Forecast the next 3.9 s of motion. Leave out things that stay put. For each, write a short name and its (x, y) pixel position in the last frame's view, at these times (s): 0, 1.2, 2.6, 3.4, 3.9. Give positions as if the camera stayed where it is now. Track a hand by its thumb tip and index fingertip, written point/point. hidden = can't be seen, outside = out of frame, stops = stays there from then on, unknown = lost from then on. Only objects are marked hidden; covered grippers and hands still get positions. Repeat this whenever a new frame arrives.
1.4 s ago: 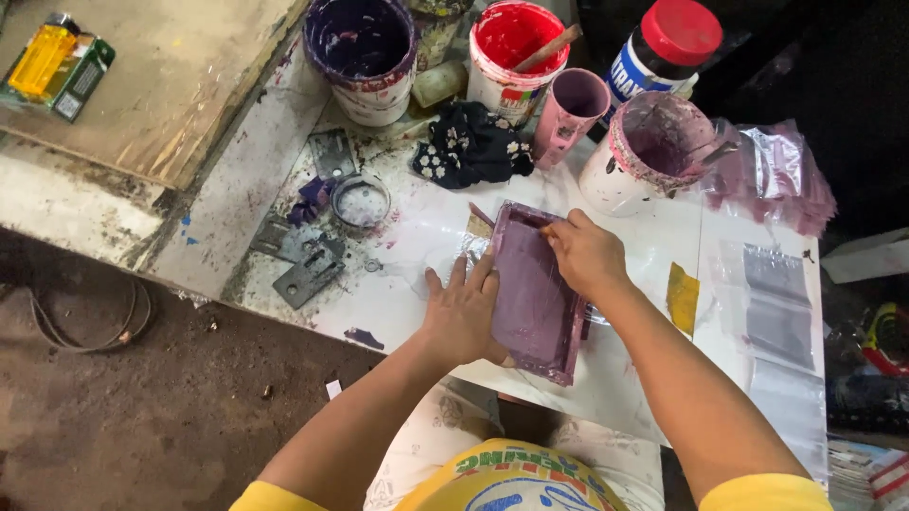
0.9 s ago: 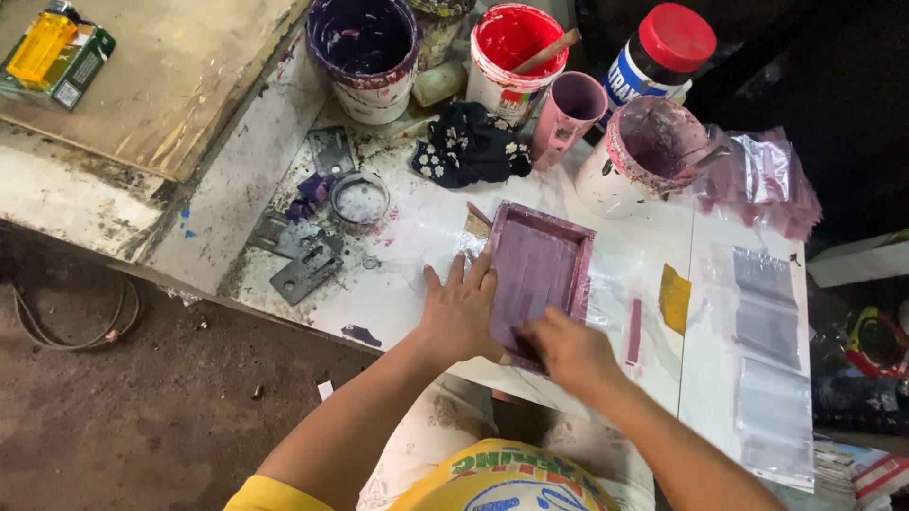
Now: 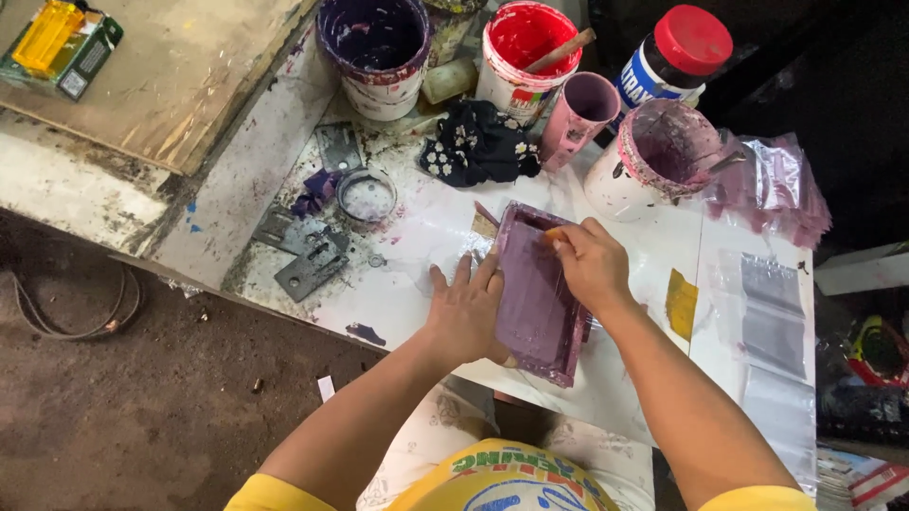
small yellow squeegee: (557, 236) (564, 275) (551, 259) (524, 350) (556, 279)
right hand: (555, 242)/(554, 236) (565, 285)/(569, 288) (551, 266)/(555, 268) (537, 351)/(546, 362) (556, 286)/(561, 285)

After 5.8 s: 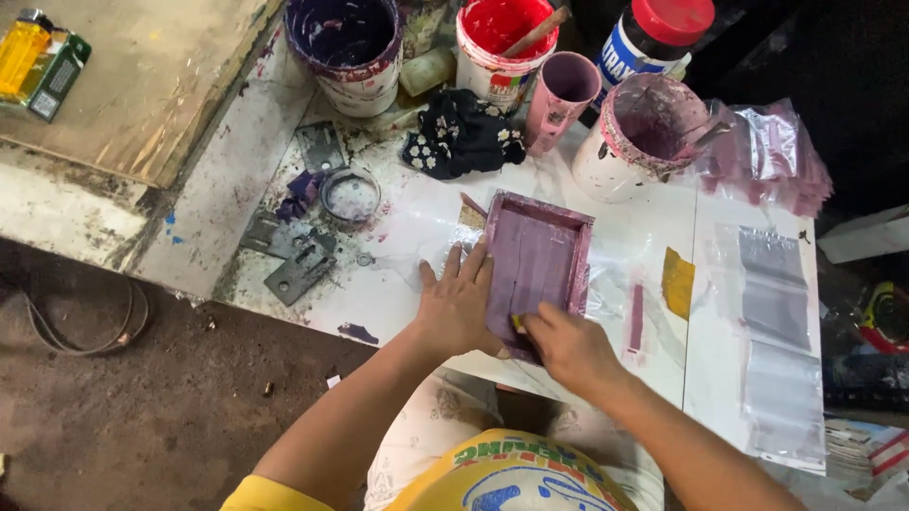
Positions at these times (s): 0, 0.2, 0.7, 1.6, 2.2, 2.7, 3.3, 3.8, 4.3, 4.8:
small yellow squeegee: (520, 324) (541, 246) (522, 317) (514, 324) (537, 240) (548, 249) (523, 316) (532, 232) (542, 271) (518, 316)
right hand: (534, 331)/(528, 331) (545, 252)/(549, 250) (534, 330)/(530, 325) (526, 333)/(524, 335) (541, 248)/(538, 246) (548, 258)/(547, 251) (528, 324)/(525, 320) (535, 239)/(534, 235) (547, 283)/(544, 276) (520, 319)/(518, 314)

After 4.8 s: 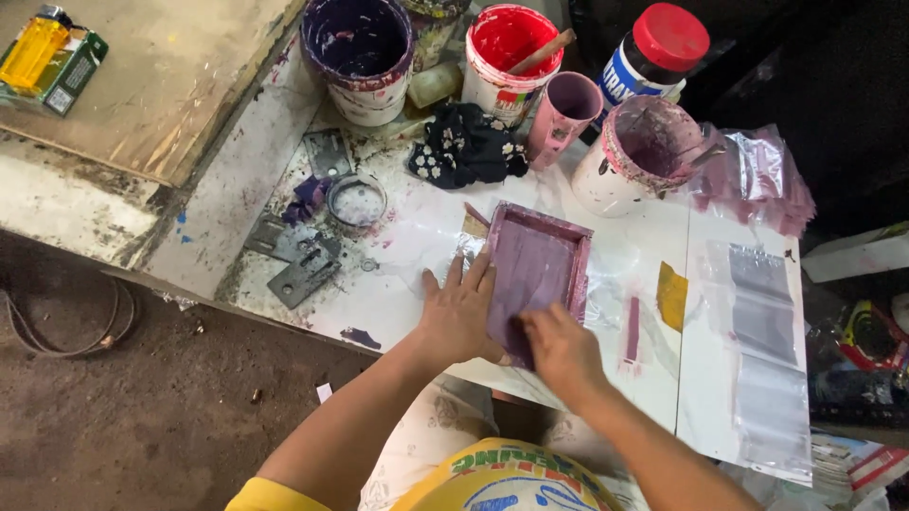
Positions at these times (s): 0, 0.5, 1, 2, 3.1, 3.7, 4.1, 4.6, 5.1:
small yellow squeegee: (520, 324) (538, 239) (546, 278) (530, 227) (526, 298) (561, 260) (527, 325) (551, 235) (526, 336)
right hand: (522, 327)/(520, 322) (540, 249)/(540, 243) (543, 276)/(541, 273) (532, 233)/(530, 229) (529, 297)/(528, 295) (556, 268)/(560, 262) (521, 334)/(522, 327) (553, 244)/(552, 237) (519, 347)/(526, 351)

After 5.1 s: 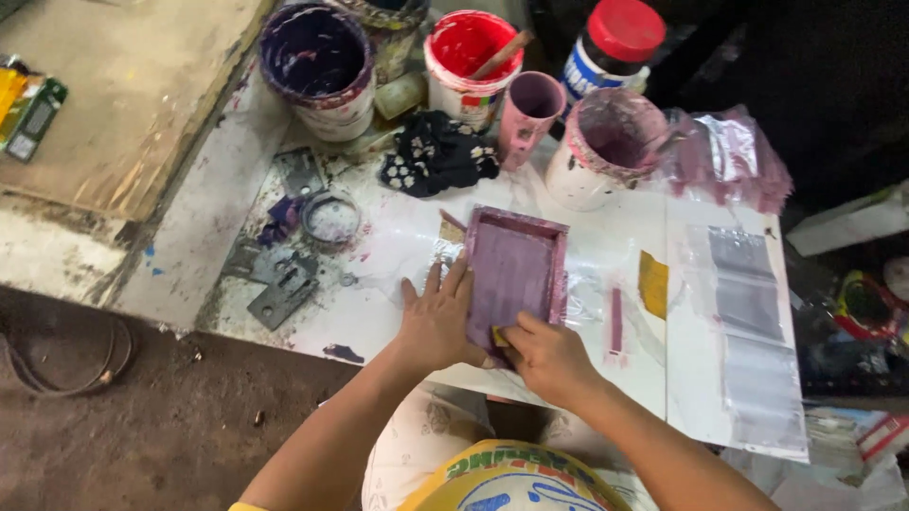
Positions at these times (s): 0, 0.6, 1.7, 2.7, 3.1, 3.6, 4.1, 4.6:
purple screen printing frame: (513, 290) (519, 288) (507, 298) (505, 295) (492, 289) (433, 297) stops
small yellow squeegee: (501, 336) (539, 330) stops
clear plastic strip with purple stripes: (587, 307) (587, 307) (582, 309) (581, 310) (568, 306) (551, 303) (553, 305) (564, 308)
left hand: (489, 366)/(469, 274) (480, 318)/(477, 262) (467, 293)/(452, 294) (462, 289)/(450, 301) (450, 288)/(444, 295) (388, 306)/(381, 311) stops
right hand: (503, 347)/(511, 350) (621, 362)/(625, 339) (630, 348)/(630, 332) (637, 345)/(633, 329) (635, 345)/(635, 328) (639, 332)/(642, 330) (651, 333)/(652, 336) (665, 339)/(669, 330)

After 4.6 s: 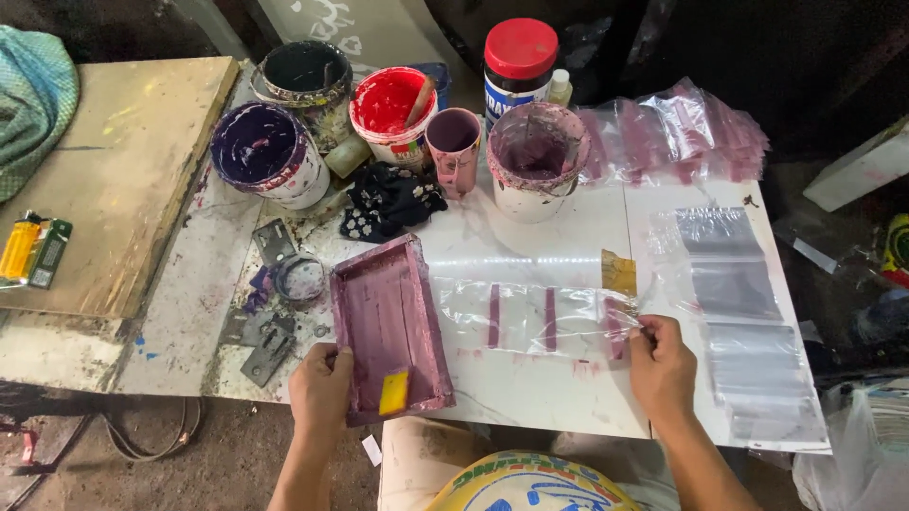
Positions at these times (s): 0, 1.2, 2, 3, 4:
purple screen printing frame: (389, 329) (455, 322) (458, 318) stops
clear plastic strip with purple stripes: (531, 318) (553, 321) stops
left hand: (345, 351)/(345, 356) (407, 326)/(404, 325) (416, 323)/(413, 322) stops
right hand: (635, 334)/(641, 323) (545, 389)/(542, 368) (513, 406)/(518, 383) (504, 416)/(513, 385) (504, 415)/(512, 382)

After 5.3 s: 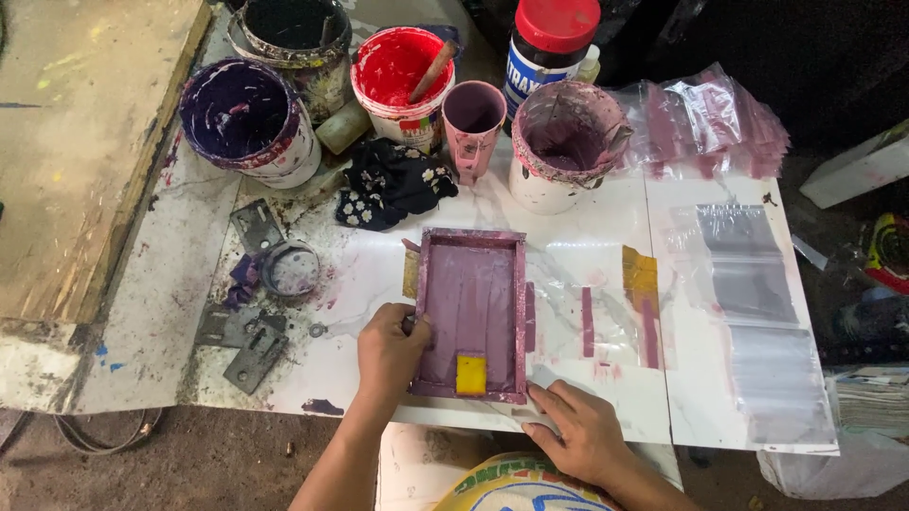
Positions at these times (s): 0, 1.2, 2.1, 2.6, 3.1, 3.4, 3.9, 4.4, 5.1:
small yellow squeegee: (472, 375) (472, 375) (472, 375) (472, 375) (464, 360) (465, 342) (466, 339) (473, 305) (481, 255)
left hand: (423, 321)/(418, 324) (433, 354)/(423, 322) (398, 343)/(384, 311) (441, 383)/(427, 330) (444, 378)/(427, 335) (454, 379)/(425, 325) (467, 394)/(426, 324) (465, 394)/(426, 317) (458, 396)/(426, 320)
right hand: (524, 421)/(531, 388) (525, 418)/(521, 377) (542, 411)/(544, 361) (507, 413)/(507, 378) (471, 364)/(475, 355) (472, 346)/(487, 348) (473, 344)/(484, 344) (479, 312)/(496, 308) (485, 259)/(497, 257)

